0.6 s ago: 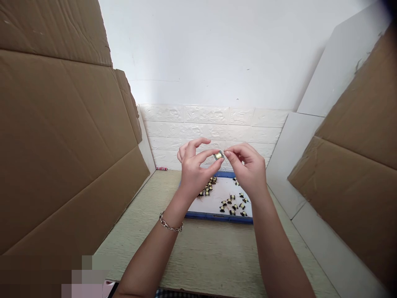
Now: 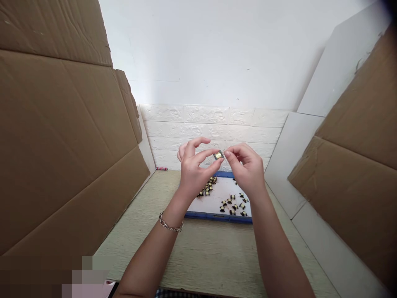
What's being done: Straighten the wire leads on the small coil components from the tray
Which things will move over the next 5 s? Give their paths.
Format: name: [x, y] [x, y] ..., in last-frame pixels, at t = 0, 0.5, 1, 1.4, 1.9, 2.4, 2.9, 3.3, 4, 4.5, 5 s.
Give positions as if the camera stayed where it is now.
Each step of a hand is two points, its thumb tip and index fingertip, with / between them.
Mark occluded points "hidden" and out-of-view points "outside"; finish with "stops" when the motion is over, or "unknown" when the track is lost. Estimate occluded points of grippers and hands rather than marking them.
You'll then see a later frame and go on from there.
right hand: [227, 152]/[225, 157] [227, 153]/[225, 158] [222, 156]/[222, 162] [224, 155]/[223, 157] [231, 152]/[226, 145] [230, 153]/[225, 155] [232, 153]/[225, 154] [232, 153]/[226, 155] [228, 155]/[226, 156] [235, 154]/[230, 151] [227, 156]/[224, 157]

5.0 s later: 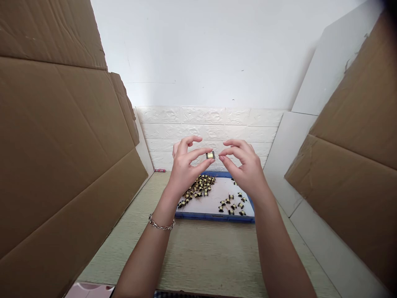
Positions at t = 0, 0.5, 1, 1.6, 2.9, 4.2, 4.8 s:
small yellow and black coil component: [210, 155] [211, 157] [215, 159] [217, 164] [213, 158] [213, 165] [208, 157]
left hand: [213, 159]/[212, 151] [213, 161]/[213, 154] [217, 163]/[218, 156] [218, 168]/[220, 164] [215, 161]/[215, 157] [214, 169]/[216, 167] [209, 160]/[210, 157]

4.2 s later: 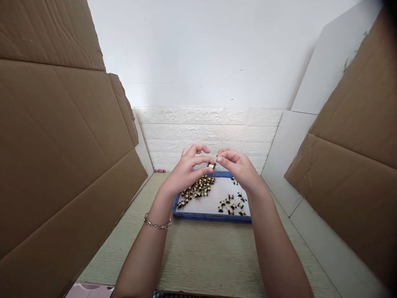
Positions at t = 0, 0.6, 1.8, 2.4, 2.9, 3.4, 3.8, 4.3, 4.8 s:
small yellow and black coil component: [212, 166] [207, 157] [209, 157] [207, 152] [203, 149] [208, 153] [212, 156] stops
left hand: [213, 169]/[215, 167] [208, 160]/[209, 157] [212, 160]/[214, 156] [206, 152]/[207, 154] [206, 152]/[205, 147] [210, 156]/[211, 149] [214, 158]/[215, 154] stops
right hand: [216, 158]/[217, 164] [214, 156]/[214, 161] [215, 156]/[215, 162] [217, 153]/[216, 157] [227, 148]/[224, 150] [218, 153]/[217, 157] [221, 151]/[220, 155] [223, 152]/[221, 156] [216, 154]/[215, 158]

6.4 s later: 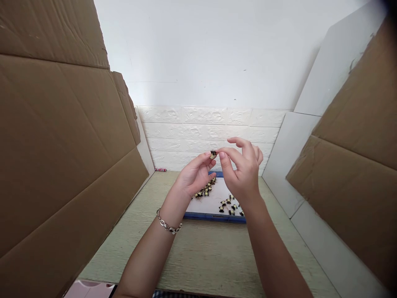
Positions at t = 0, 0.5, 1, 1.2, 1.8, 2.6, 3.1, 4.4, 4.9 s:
left hand: [210, 152]/[210, 156] [211, 153]/[210, 156] [212, 153]/[209, 157] [211, 153]/[209, 156] [210, 152]/[209, 155] [214, 156]/[213, 151] [215, 157]/[213, 153] [219, 164]/[220, 158] [219, 163]/[219, 158]
right hand: [222, 155]/[215, 156] [222, 155]/[216, 156] [220, 156]/[215, 156] [220, 156]/[215, 156] [221, 155]/[215, 155] [224, 153]/[221, 147] [223, 156]/[221, 157] [225, 156]/[223, 159] [227, 157]/[226, 161]

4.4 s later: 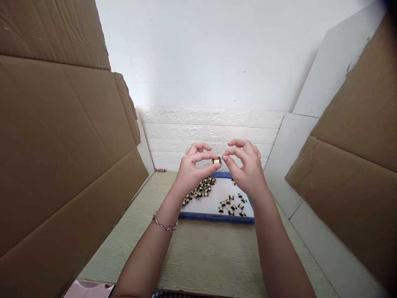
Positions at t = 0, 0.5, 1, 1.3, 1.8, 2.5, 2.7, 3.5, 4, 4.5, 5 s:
small yellow and black coil component: [216, 161] [216, 161] [216, 159] [217, 159] [216, 161] [212, 153] [214, 155] [214, 156] [214, 155] [214, 155] [210, 154]
left hand: [219, 165]/[219, 158] [219, 163]/[219, 158] [219, 161]/[218, 157] [219, 162]/[218, 158] [219, 161]/[219, 160] [210, 152]/[210, 154] [210, 153]/[210, 156] [211, 155]/[210, 159] [215, 157]/[214, 152] [216, 157]/[215, 152] [211, 154]/[209, 150]

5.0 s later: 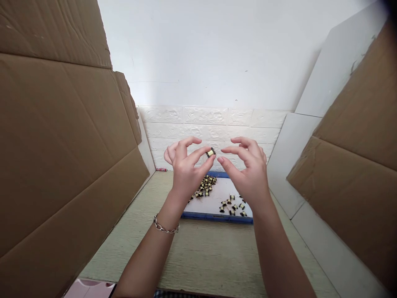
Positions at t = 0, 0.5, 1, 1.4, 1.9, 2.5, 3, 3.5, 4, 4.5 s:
small yellow and black coil component: [211, 153] [214, 155] [213, 155] [214, 154] [215, 154] [212, 152] [220, 157] [219, 157] [219, 158] [214, 153]
left hand: [212, 154]/[210, 149] [215, 157]/[215, 152] [216, 158]/[215, 153] [212, 153]/[213, 155] [212, 152]/[213, 157] [215, 155]/[214, 149] [222, 162]/[221, 153] [221, 161]/[220, 153] [221, 161]/[221, 154] [217, 157]/[217, 150]
right hand: [220, 158]/[221, 153] [225, 154]/[222, 156] [223, 157]/[219, 158] [223, 158]/[219, 159] [222, 156]/[223, 159] [236, 149]/[230, 141] [227, 155]/[216, 150] [226, 155]/[221, 157] [228, 154]/[222, 156] [224, 152]/[221, 152]

